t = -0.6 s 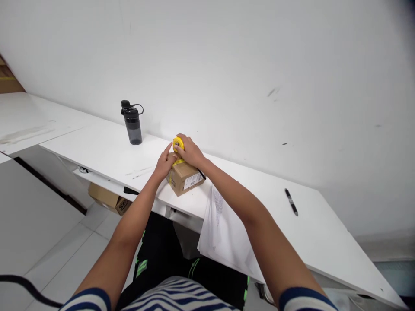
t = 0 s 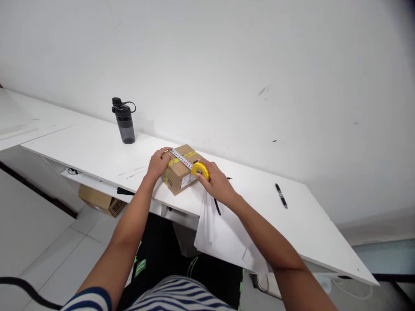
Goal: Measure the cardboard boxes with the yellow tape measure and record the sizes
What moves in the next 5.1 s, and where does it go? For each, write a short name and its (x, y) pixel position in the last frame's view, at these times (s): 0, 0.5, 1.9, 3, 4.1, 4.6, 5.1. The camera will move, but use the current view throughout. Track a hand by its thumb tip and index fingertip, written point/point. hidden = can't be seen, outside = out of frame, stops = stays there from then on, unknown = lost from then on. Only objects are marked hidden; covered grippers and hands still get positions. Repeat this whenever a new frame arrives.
yellow tape measure: (200, 170) (188, 153) (154, 157) (203, 159) (199, 169) stops
small cardboard box with yellow tape: (180, 169) (182, 174) (167, 181) (171, 174) stops
left hand: (168, 155)/(172, 149) (170, 156)/(175, 150) (155, 169)/(148, 154) (151, 167)/(155, 157) stops
right hand: (197, 174)/(195, 161) (184, 158)/(186, 145) (154, 165)/(150, 148) (204, 169)/(199, 154) (196, 179)/(199, 171) (194, 181)/(196, 170) (193, 181)/(199, 174)

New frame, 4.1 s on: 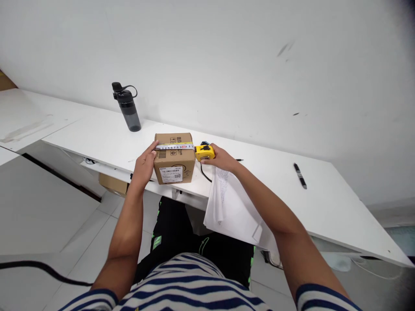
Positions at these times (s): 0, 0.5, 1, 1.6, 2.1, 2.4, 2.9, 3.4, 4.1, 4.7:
yellow tape measure: (205, 152) (204, 154) (204, 155) (204, 155) (204, 155) (204, 156) (207, 152) (205, 140) (203, 139) (164, 140)
left hand: (154, 151)/(158, 142) (154, 151)/(159, 142) (155, 151)/(159, 142) (155, 151)/(159, 142) (155, 151)/(159, 142) (155, 151)/(159, 143) (155, 151)/(159, 142) (154, 151)/(160, 143) (152, 150)/(160, 142) (156, 154)/(131, 135)
right hand: (202, 162)/(205, 154) (200, 164)/(202, 153) (199, 164)/(205, 157) (198, 165)/(204, 158) (198, 165)/(203, 158) (198, 165)/(201, 158) (204, 162)/(205, 153) (207, 151)/(204, 138) (204, 149)/(202, 133) (163, 150)/(164, 133)

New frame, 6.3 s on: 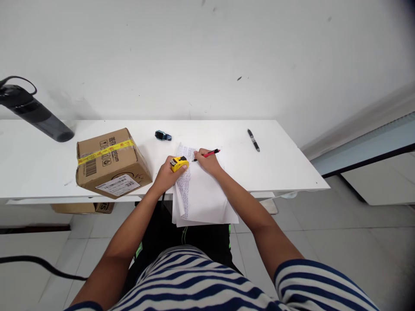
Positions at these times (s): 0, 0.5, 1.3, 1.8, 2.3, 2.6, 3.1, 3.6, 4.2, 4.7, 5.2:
yellow tape measure: (180, 164) (179, 163) (179, 164) (178, 162) (179, 162) (181, 167) (137, 190) (144, 144) (142, 137) (130, 138) (84, 160)
small cardboard box with yellow tape: (113, 163) (113, 163) (113, 163) (113, 163) (113, 163) (113, 163) (113, 163) (113, 163) (118, 172) (123, 171) (128, 176)
red pen: (207, 155) (208, 154) (210, 153) (211, 153) (209, 154) (198, 151) (178, 158) stops
left hand: (186, 166)/(179, 162) (185, 166)/(169, 159) (185, 167)/(170, 160) (183, 165)/(167, 159) (184, 166)/(170, 158) (185, 172)/(176, 162) (131, 210)/(106, 191) (60, 171)/(62, 181) (84, 163)/(94, 174) (86, 160)/(76, 149) (67, 184)/(77, 156)
right hand: (194, 152)/(204, 159) (196, 152)/(205, 159) (198, 151)/(207, 157) (199, 151)/(208, 158) (198, 150)/(203, 158) (202, 153)/(198, 143) (141, 205)/(134, 179) (153, 155)/(151, 140) (147, 146)/(139, 130) (138, 147)/(131, 127) (88, 170)/(87, 149)

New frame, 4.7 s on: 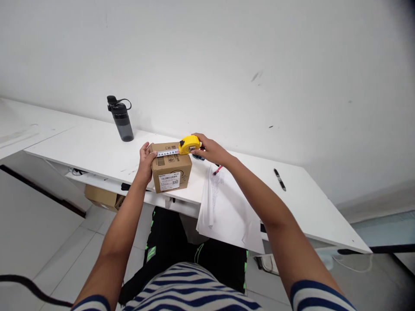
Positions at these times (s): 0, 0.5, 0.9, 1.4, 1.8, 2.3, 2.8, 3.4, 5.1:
yellow tape measure: (189, 144) (160, 149) (170, 140) (182, 157) (199, 170) (186, 152) (183, 132) (158, 157) (172, 153)
small cardboard box with yellow tape: (171, 168) (174, 172) (178, 172) (173, 171) (176, 169) (175, 169) (173, 171) (175, 176) (177, 173)
left hand: (156, 151)/(148, 143) (146, 162)/(148, 148) (167, 163)/(156, 152) (165, 164)/(159, 156) (166, 164)/(159, 156) (164, 164)/(158, 156) (152, 184)/(150, 175) (160, 167)/(153, 156) (158, 165)/(152, 151)
right hand: (194, 152)/(192, 137) (162, 156)/(163, 143) (166, 143)/(173, 137) (179, 163)/(182, 148) (194, 177)/(199, 161) (182, 158)/(188, 143) (181, 137)/(187, 121) (162, 163)/(155, 149) (176, 161)/(170, 147)

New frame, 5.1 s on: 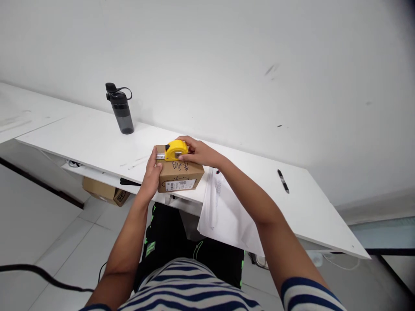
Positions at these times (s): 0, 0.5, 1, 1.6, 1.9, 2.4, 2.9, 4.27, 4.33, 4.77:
yellow tape measure: (176, 150) (178, 171) (217, 186) (218, 185) (216, 184) (215, 183) (215, 184) (215, 183) (216, 185) (202, 180)
small cardboard box with yellow tape: (179, 170) (182, 155) stops
red pen: (219, 171) (219, 171) (219, 171) (238, 163) (246, 176) (241, 175) (241, 176) (243, 173) (243, 181) (232, 181)
left hand: (161, 162)/(154, 147) (164, 159)/(145, 145) (228, 194)/(222, 180) (224, 192)/(219, 188) (222, 191)/(219, 186) (220, 189)/(218, 186) (221, 190)/(218, 184) (221, 188)/(218, 185) (221, 188)/(218, 185) (217, 196)/(210, 170)
right hand: (180, 159)/(174, 143) (183, 184)/(180, 159) (253, 173)/(219, 175) (235, 159)/(232, 161) (234, 167)/(229, 176) (227, 172)/(233, 180) (227, 173)/(234, 180) (229, 172)/(236, 181) (229, 172)/(234, 181) (220, 173)/(213, 161)

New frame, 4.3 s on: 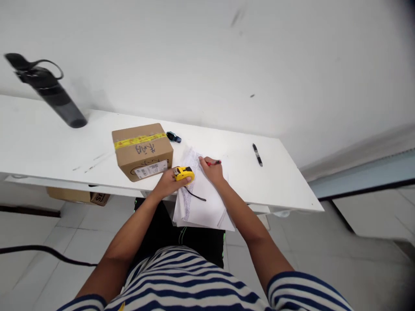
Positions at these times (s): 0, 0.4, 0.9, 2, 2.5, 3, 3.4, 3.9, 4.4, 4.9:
yellow tape measure: (184, 175) (153, 184) (112, 140) (172, 132) (153, 135) (130, 124) (125, 123) (144, 120) (151, 142) (163, 162)
small cardboard box with yellow tape: (142, 152) (142, 152) (140, 160) (145, 155) (146, 155) (143, 160) (144, 160) (156, 159) (152, 160) (154, 155)
red pen: (213, 163) (201, 166) (186, 171) (186, 171) (186, 171) (186, 171) (186, 171) (186, 171) hidden hidden
left hand: (189, 178)/(187, 173) (170, 202)/(163, 168) (126, 160)/(107, 142) (125, 158)/(114, 140) (125, 154)/(111, 138) (110, 162)/(98, 155) (123, 154)/(105, 144) (129, 151)/(120, 138) stops
right hand: (198, 156)/(204, 165) (181, 165)/(174, 150) (111, 147)/(108, 122) (172, 144)/(172, 127) (154, 146)/(155, 129) (123, 130)/(133, 119) (119, 130)/(123, 110) (136, 124)/(143, 110) (142, 148)/(148, 131) (156, 170)/(160, 147)

